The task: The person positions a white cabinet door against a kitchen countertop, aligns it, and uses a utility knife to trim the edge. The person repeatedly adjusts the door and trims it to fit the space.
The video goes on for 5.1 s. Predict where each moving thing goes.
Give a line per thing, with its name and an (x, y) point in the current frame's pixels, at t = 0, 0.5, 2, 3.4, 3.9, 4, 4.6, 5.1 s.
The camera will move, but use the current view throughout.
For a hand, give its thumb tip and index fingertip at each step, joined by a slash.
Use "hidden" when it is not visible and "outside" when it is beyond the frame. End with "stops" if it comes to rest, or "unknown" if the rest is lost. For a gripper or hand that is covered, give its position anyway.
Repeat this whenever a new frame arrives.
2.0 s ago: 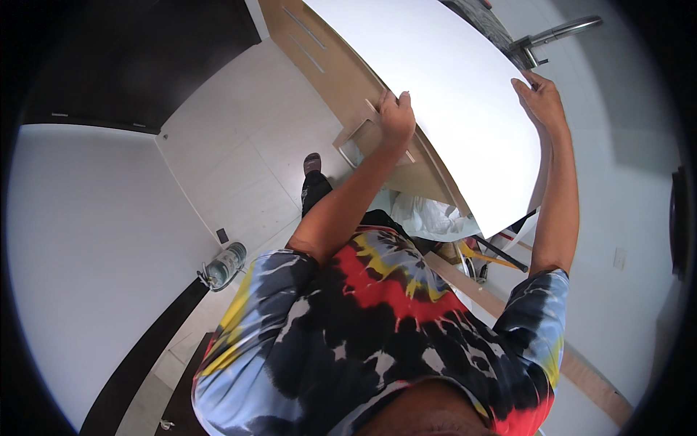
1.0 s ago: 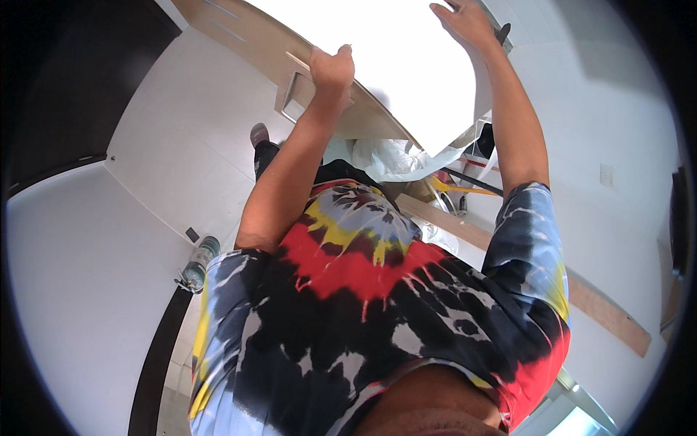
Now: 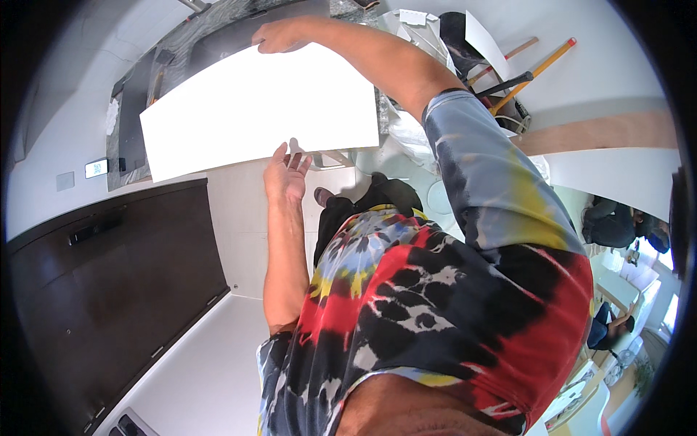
white cabinet door panel: (267, 107) (260, 114) (277, 119) (274, 117) (282, 112) stops
left hand: (284, 146)/(283, 150) (302, 144)/(307, 138) (271, 188)/(271, 184) (174, 174)/(174, 172) (190, 130)/(179, 115) (188, 129)/(175, 115) (189, 124)/(175, 112) (190, 138)/(183, 120)
right hand: (259, 53)/(258, 47) (276, 54)/(279, 50) (336, 52)/(333, 39) (159, 141)/(159, 123) (229, 92)/(242, 69) (286, 65)/(309, 42) (370, 100)/(410, 94) (184, 159)/(192, 133)

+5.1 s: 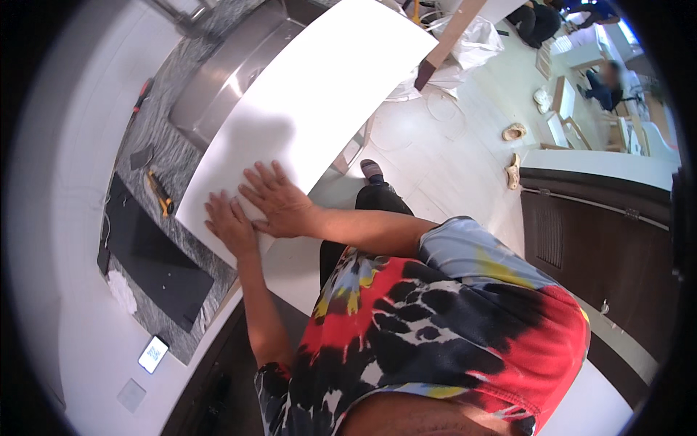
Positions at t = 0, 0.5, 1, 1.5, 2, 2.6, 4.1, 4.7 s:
white cabinet door panel: (300, 114) (300, 114) (300, 114) (297, 113) (293, 90) (293, 114) (289, 99) (289, 99)
left hand: (238, 204)/(214, 198) (239, 221)/(208, 229) (248, 221)/(217, 223) (269, 233)/(253, 200) (191, 234)/(182, 231) (194, 193)/(190, 183) (255, 149)/(227, 143) (200, 187)/(177, 199)
right hand: (255, 222)/(244, 187) (278, 178)/(272, 144) (375, 56)/(391, 33) (362, 110)/(338, 100) (339, 44)/(338, 27) (279, 65)/(262, 53) (353, 2)/outside (359, 37)/(365, 19)

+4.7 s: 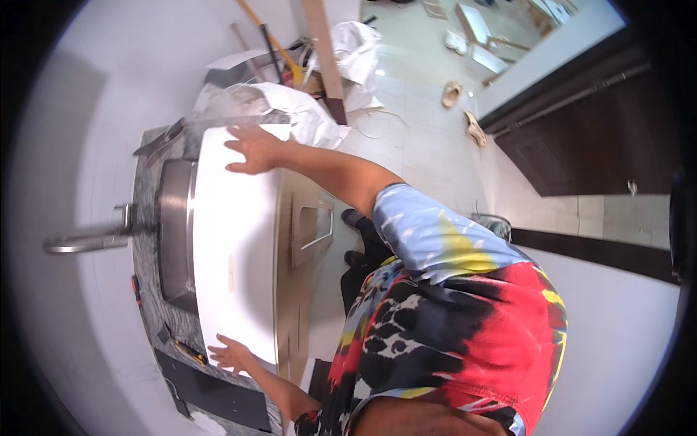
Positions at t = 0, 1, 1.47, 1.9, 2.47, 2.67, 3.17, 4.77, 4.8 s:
left hand: (217, 336)/(208, 350) (369, 200)/(363, 204) (362, 148)/(361, 151) (350, 77)/(349, 82) (391, 35)/(389, 38) (390, 27)/(388, 30) (399, 6)/(398, 7) (426, 32)/(427, 38) (428, 27)/(429, 34)
right hand: (233, 170)/(229, 145) (478, 166)/(478, 168) (465, 135)/(468, 140) (465, 105)/(463, 118) (486, 71)/(489, 73) (482, 77)/(483, 80) (480, 43)/(481, 47) unknown

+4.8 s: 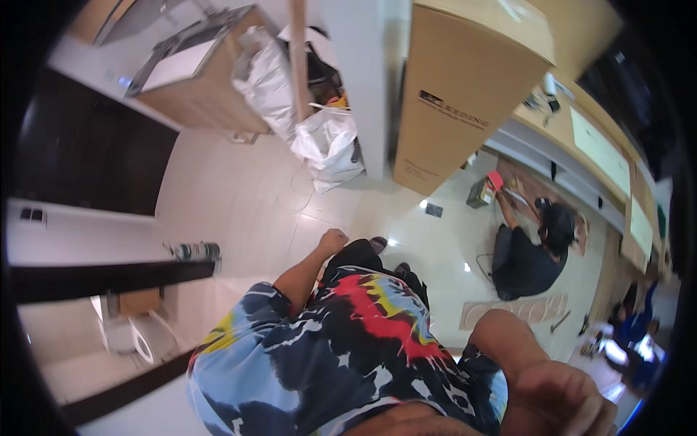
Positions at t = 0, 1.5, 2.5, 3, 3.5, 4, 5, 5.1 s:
white laminate sheet scrap: (318, 44) (318, 44) (310, 52) (337, 37) (311, 23) (297, 39) stops
left hand: (349, 240)/(343, 241) (257, 257)/(259, 262) (164, 144)/(165, 142) (179, 122)/(182, 119) (182, 85)/(183, 78) (194, 66)/(192, 60) stops
right hand: outside (274, 160)/(280, 158) (285, 46)/(291, 44) (325, 4)/(341, 6) (297, 24)/(303, 29) (328, 105)/(328, 109) (365, 92)/(370, 96) (371, 86)/(372, 91)

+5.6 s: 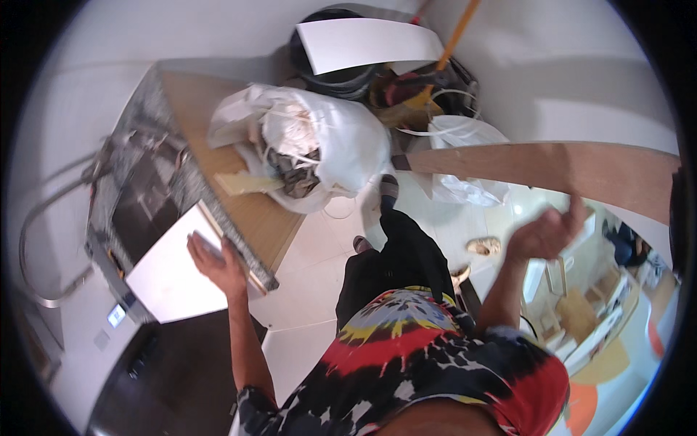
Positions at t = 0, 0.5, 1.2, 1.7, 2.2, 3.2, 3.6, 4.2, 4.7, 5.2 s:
white cabinet door panel: (180, 275) (180, 275) (180, 275) (180, 275) (180, 275) (180, 275) (180, 275) (187, 273) (173, 314) (174, 294)
short plywood offcut: hidden hidden hidden hidden hidden (268, 327) (296, 283) (275, 263) (299, 322) (229, 225)
long plywood strip: (539, 166) (524, 183) (510, 304) (541, 186) (533, 198) (461, 355) stops
left hand: (224, 241)/(195, 235) (216, 284)/(196, 284) (189, 257)/(179, 244) (219, 127)/(215, 116) (252, 122)/(241, 114) (240, 319)/(233, 303) (237, 301)/(209, 283) (224, 291)/(214, 278) (190, 327)/(186, 327) (204, 307)/(200, 305)
right hand: (557, 213)/(566, 202) (584, 186)/(575, 176) (514, 312)/(524, 296) (583, 188)/(589, 182) (586, 216)/(579, 214) (324, 284)/(337, 252) (319, 271)/(325, 265) (291, 250)/(295, 233) (327, 309)/(331, 290) (226, 201)/(244, 204)

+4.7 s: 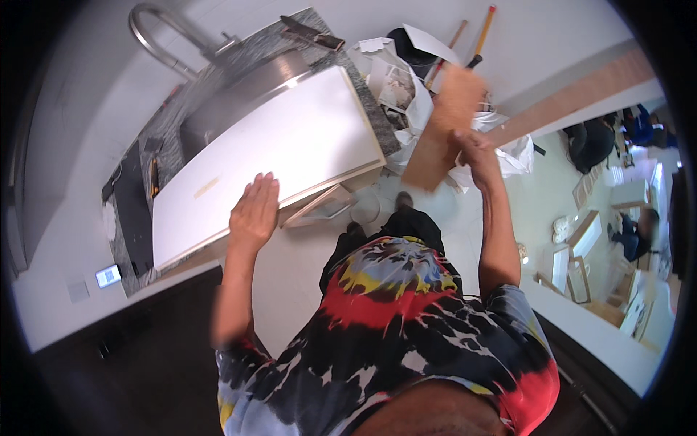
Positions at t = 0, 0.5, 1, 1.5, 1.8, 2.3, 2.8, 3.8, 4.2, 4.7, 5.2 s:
yellow and black utility knife: (154, 177) (154, 177) (154, 177) (154, 177) (154, 177) (154, 177) (154, 172) (362, 96) (333, 89) stops
short plywood offcut: (444, 129) (352, 110) (356, 110) (356, 113) (352, 113) (347, 102) stops
left hand: (270, 195)/(275, 180) (285, 198)/(289, 180) (292, 197)/(296, 173) (296, 193)/(295, 178) (295, 198)/(295, 184) (217, 178)/(211, 177) (159, 176)/(153, 180) (325, 95)/(314, 82) (328, 113)/(315, 99) (333, 121)/(317, 98) (333, 121)/(318, 98)
right hand: (458, 134)/(451, 139) (349, 97)/(359, 108) (350, 96)/(358, 105) (353, 98)/(360, 109) (349, 99)/(359, 108) (370, 125)/(375, 125) (337, 222)/(342, 223) (357, 101)/(361, 104) (330, 101)/(341, 98) stops

